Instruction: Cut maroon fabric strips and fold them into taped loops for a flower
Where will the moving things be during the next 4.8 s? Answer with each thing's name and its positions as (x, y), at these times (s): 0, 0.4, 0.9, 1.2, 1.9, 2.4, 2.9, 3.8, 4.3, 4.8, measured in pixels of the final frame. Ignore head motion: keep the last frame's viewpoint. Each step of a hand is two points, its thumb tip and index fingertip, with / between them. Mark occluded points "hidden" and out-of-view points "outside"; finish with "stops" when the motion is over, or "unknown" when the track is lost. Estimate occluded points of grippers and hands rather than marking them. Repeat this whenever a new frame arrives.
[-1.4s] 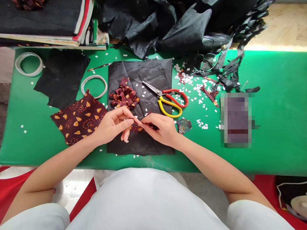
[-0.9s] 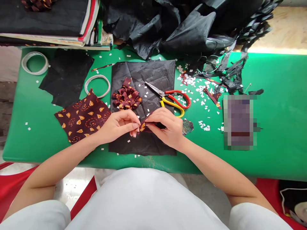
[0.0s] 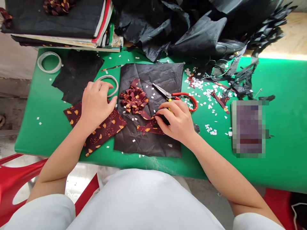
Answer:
red and yellow handled scissors: (175, 99) (172, 100) (173, 97) (172, 95) (163, 113) (157, 119) (153, 118) (156, 118) (157, 117) (178, 99)
white tape roll: (107, 86) (109, 77) (125, 87) (126, 89) (129, 94) (130, 93) (133, 95) (133, 98) (131, 99) (101, 79)
left hand: (116, 97)/(114, 91) (112, 88)/(111, 88) (123, 98)/(117, 89) (128, 104)/(124, 91) (130, 109)/(128, 104) (130, 110)/(130, 104) (130, 112)/(135, 107) (133, 112)/(136, 105) (131, 112)/(134, 114) (112, 88)/(113, 83)
right hand: (157, 116)/(157, 115) (175, 105)/(179, 98) (174, 104)/(180, 101) (173, 102)/(180, 95) (164, 116)/(169, 109) (155, 123)/(162, 115) (154, 122)/(159, 115) (156, 120)/(163, 118) (155, 120)/(166, 119) (176, 103)/(181, 101)

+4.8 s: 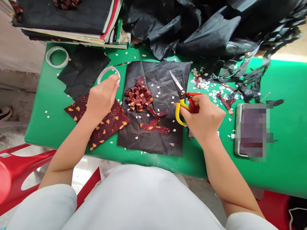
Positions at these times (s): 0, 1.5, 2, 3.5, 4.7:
white tape roll: (108, 77) (111, 83) stops
left hand: (118, 86)/(120, 81) (155, 109)/(157, 108) (156, 111)/(155, 109) (157, 110)/(156, 105) (155, 116)/(155, 119)
right hand: (181, 104)/(186, 101) (160, 114)/(159, 114) (159, 109)/(160, 111) (158, 114)/(156, 112) (157, 117)/(161, 125)

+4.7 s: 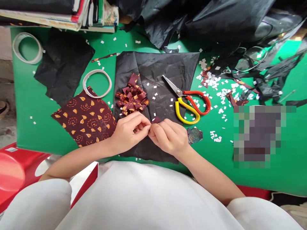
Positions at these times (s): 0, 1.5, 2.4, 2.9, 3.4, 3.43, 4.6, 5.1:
maroon patterned fabric strip: (154, 123) (154, 123) (154, 124) (153, 128) (152, 127) (153, 127) (151, 130) (151, 130)
left hand: (148, 125)/(148, 128) (148, 129)/(147, 131) (147, 129)/(143, 137) (150, 128)/(146, 136) (148, 127)/(146, 135) (148, 127)/(146, 135) stops

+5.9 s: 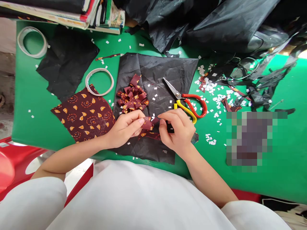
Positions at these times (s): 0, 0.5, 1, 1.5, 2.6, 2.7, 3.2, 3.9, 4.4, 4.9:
maroon patterned fabric strip: (149, 124) (148, 127) (147, 127) (149, 124) (152, 124) (151, 124) (154, 130) (153, 123) (155, 120) (158, 120)
left hand: (146, 118)/(140, 126) (149, 119)/(141, 128) (147, 119)/(145, 125) (145, 122)/(151, 122) (147, 127)/(152, 127) (147, 128)/(152, 128) (150, 135)/(154, 136) (137, 121)/(143, 114) (110, 92)/(104, 83) (109, 90)/(108, 89)
right hand: (161, 120)/(156, 119) (151, 131)/(146, 139) (144, 143)/(145, 144) (148, 129)/(148, 129) (149, 128)/(156, 125) (149, 128)/(154, 121) (152, 137)/(155, 127) (153, 123)/(156, 126) (158, 117)/(152, 117) (156, 118)/(159, 123)

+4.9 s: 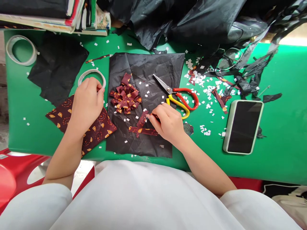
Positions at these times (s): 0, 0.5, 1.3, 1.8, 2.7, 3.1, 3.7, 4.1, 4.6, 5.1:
red and yellow handled scissors: (176, 96) (176, 96) (176, 96) (176, 96) (174, 93) (162, 108) (156, 113) (155, 113) (152, 114) (151, 115)
white tape roll: (92, 82) (93, 79) (98, 65) (108, 73) (113, 78) (116, 80) (115, 84) (119, 85) (117, 85) (121, 86)
maroon patterned fabric strip: (151, 115) (149, 113) (150, 110) (150, 107) (147, 107) stops
left hand: (102, 91)/(101, 90) (101, 87)/(101, 83) (101, 92)/(108, 82) (117, 102)/(120, 94) (118, 102)/(116, 94) (119, 102)/(118, 97) (122, 105)/(121, 98) (122, 105)/(123, 106) (121, 104)/(120, 103) (122, 105)/(120, 101)
right hand: (149, 113)/(153, 119) (150, 110)/(149, 113) (151, 109)/(149, 109) (161, 107)/(158, 106) (173, 105)/(177, 94) (155, 114)/(167, 107) (154, 119)/(161, 110) (153, 118)/(159, 110) (150, 120)/(156, 110) (150, 120)/(155, 111)

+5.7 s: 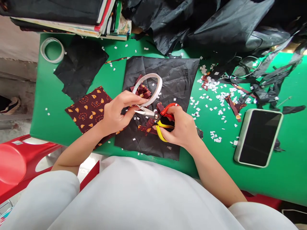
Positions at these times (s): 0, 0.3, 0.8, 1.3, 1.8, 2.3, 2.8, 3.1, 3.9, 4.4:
red and yellow handled scissors: (160, 117) (159, 117) (159, 116) (159, 117) (165, 115) (160, 115) (161, 115) (181, 100) stops
white tape roll: (147, 89) (146, 89) (145, 88) (145, 87) (114, 72) (109, 80) stops
left hand: (137, 106)/(143, 101) (137, 105)/(142, 99) (137, 104)/(139, 99) (136, 103)/(137, 97) (121, 87)/(122, 81) (135, 100)/(137, 100) (137, 100)/(136, 104) (129, 93)/(129, 96) (141, 108)/(143, 102) (145, 119)/(149, 103)
right hand: (158, 124)/(164, 114) (157, 122)/(164, 116) (158, 122)/(165, 122) (160, 121)/(166, 125) (166, 115)/(173, 121) (165, 116)/(170, 120) (166, 115)/(170, 120) (178, 106)/(183, 101) (146, 133)/(147, 129) (161, 121)/(156, 122)

